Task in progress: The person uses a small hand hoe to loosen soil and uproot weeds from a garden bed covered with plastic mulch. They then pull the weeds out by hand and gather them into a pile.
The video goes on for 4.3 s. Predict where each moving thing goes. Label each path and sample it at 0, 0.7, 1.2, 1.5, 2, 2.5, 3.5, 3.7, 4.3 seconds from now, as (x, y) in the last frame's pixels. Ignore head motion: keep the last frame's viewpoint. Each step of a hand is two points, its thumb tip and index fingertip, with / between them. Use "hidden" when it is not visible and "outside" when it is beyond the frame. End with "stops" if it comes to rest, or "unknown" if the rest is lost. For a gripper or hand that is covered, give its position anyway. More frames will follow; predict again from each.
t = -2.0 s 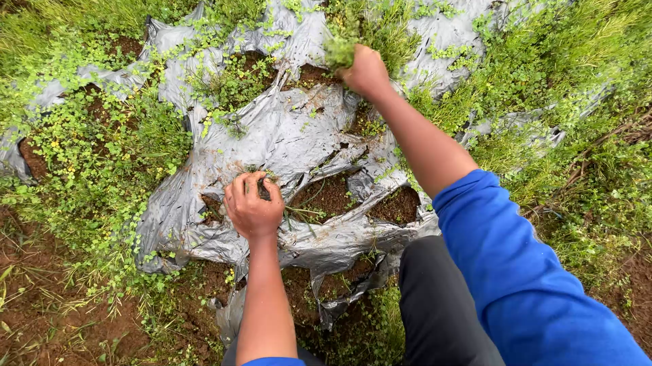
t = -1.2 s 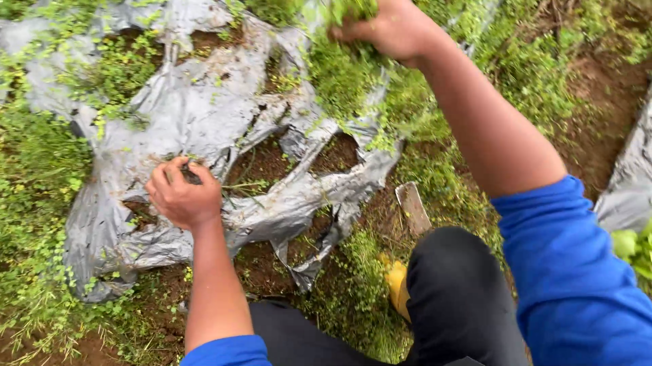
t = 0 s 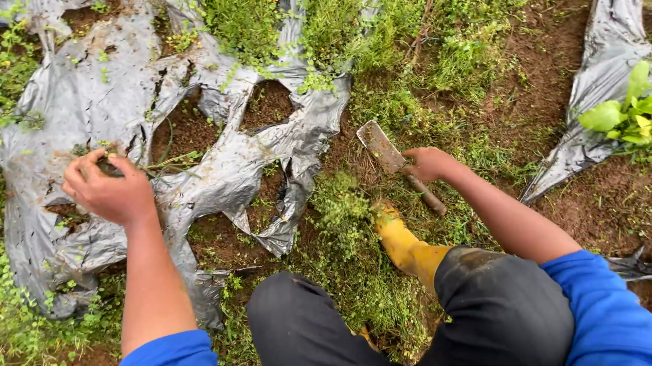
cleaver-like hand hoe: (393, 161) (399, 149) (350, 115) (370, 121) (376, 118) (366, 111) (387, 115) (364, 108) (356, 108)
left hand: (108, 161)/(102, 153) (126, 148)/(109, 137) (131, 141)/(108, 130) (130, 139)/(107, 127) (128, 141)/(108, 128) (129, 140)/(108, 127) (132, 142)/(112, 129) (133, 142)/(111, 127) (131, 144)/(109, 132)
right hand: (401, 170)/(399, 153) (413, 170)/(415, 171) (353, 140)/(350, 155) (369, 149)/(363, 166) (374, 147)/(366, 165) (366, 141)/(360, 158) (385, 151)/(378, 161) (364, 137)/(358, 150) (359, 136)/(356, 152)

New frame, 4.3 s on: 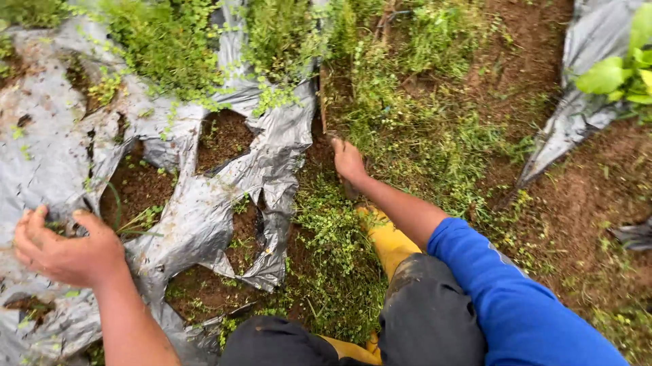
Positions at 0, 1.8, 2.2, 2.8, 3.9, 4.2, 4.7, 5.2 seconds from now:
cleaver-like hand hoe: (324, 114) (367, 86) (335, 45) (345, 57) (359, 39) outside outside outside
left hand: (74, 214)/(44, 210) (64, 209)/(37, 196) (56, 212)/(32, 202) (59, 197)/(36, 190) (69, 163)/(33, 157) (165, 87)/(140, 69) (393, 22)/outside (409, 27)/outside
right hand: (335, 138)/(336, 155) (369, 110)/(366, 129) (342, 86)/(338, 97) (360, 78)/(361, 95) (376, 59)/(387, 73) outside outside outside

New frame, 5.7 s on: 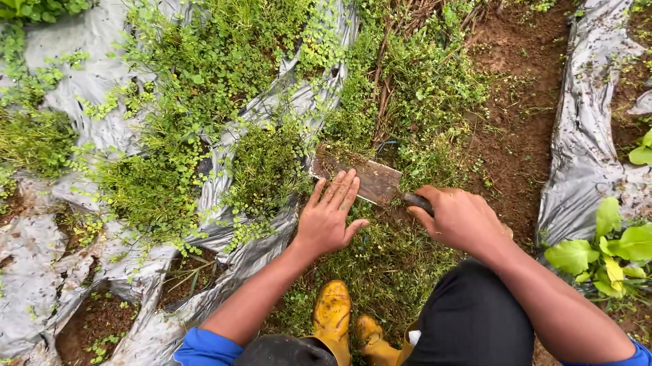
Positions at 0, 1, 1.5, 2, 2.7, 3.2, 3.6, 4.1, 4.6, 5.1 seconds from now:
cleaver-like hand hoe: (369, 181) (380, 193) (376, 194) (374, 195) (424, 169) (425, 166) (427, 165) (335, 153) stops
bunch of grassy weeds: (151, 193) (151, 193) (151, 193) (151, 193) (151, 193) (151, 193) (162, 187) (166, 180) (173, 175) (171, 178)
left hand: (370, 223)/(359, 180) (385, 232)/(378, 183) (378, 217)/(367, 171) (345, 203)/(324, 163) (242, 226)/(242, 219) (171, 195)/(133, 185) (172, 216)/(152, 198) (181, 215)/(169, 198) (190, 211)/(183, 198) (187, 211)/(173, 197)
right hand: (416, 212)/(418, 199) (424, 218)/(426, 204) (421, 222)/(424, 209) (423, 224)/(425, 208) (464, 189)/(477, 179) (449, 188)/(457, 184) (446, 203)/(456, 192) (343, 139)/(339, 114) (209, 160)/(182, 128) (188, 170)/(170, 159)

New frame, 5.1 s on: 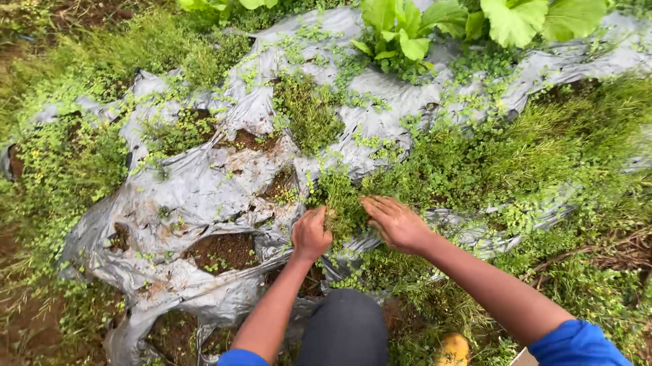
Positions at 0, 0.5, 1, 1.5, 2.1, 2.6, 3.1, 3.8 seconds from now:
bunch of grassy weeds: (340, 203) (335, 206) (338, 209) (333, 223) (329, 222) (294, 205) (301, 201) (329, 237)
left hand: (323, 226)/(324, 210) (328, 229)/(325, 210) (326, 225)/(332, 212) (319, 225)/(332, 218) (323, 223)/(332, 216) (303, 211)/(282, 205) (298, 209)/(291, 210) (324, 231)/(322, 227)
right hand: (369, 223)/(362, 203) (350, 224)/(356, 221) (352, 215)/(348, 223) (333, 203)/(329, 186) (328, 209)/(323, 180) (315, 206)/(305, 180) (323, 207)/(319, 187) (329, 188)/(336, 166)

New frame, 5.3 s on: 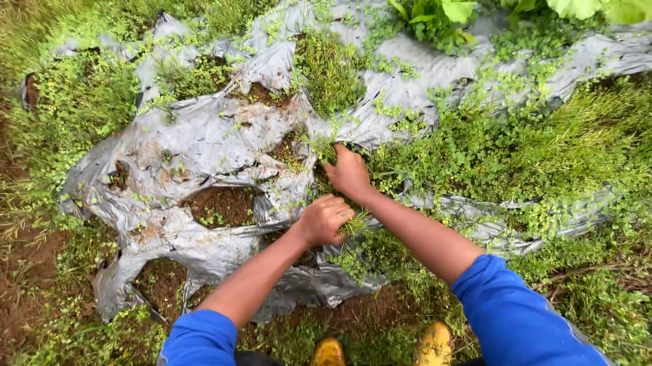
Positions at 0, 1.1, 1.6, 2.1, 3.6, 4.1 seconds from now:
bunch of grassy weeds: (352, 222) (354, 210) (354, 211) (350, 212) (364, 220) (312, 167)
left hand: (354, 234)/(352, 217) (359, 219)/(354, 207) (360, 219)/(353, 208) (356, 223)/(347, 211) (371, 228)/(364, 224) (312, 153)/(326, 171)
right hand: (321, 168)/(332, 152) (331, 165)/(331, 159) (324, 165)/(329, 162) (330, 163)/(329, 162) (331, 226)/(317, 191) (332, 197)/(325, 176)

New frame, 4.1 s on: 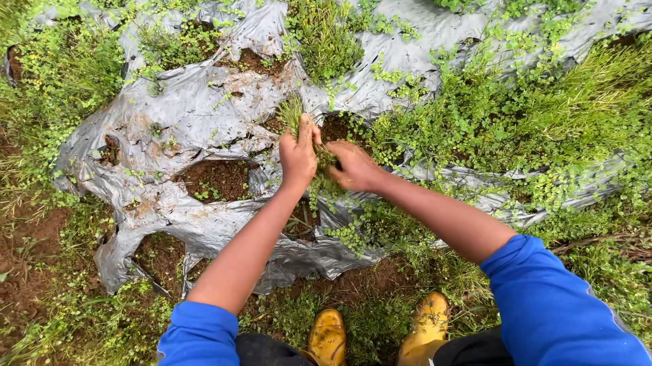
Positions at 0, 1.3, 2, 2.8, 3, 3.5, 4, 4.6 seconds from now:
bunch of grassy weeds: (308, 137) (330, 171) (331, 160) (335, 142) (337, 143) (337, 147) (369, 125) (403, 104)
left hand: (305, 121)/(321, 140) (326, 185)/(322, 163) (320, 186)/(308, 158) (307, 148)/(294, 129) (308, 149)/(296, 129) (304, 149)/(297, 131) (314, 137)/(312, 126) (365, 130)/(359, 127)
right hand: (329, 170)/(322, 148) (344, 179)/(343, 154) (361, 155)/(357, 147) (364, 134)/(364, 132) (370, 144)/(365, 138) (369, 138)/(365, 136) (400, 143)/(407, 137) (396, 148)/(419, 106)

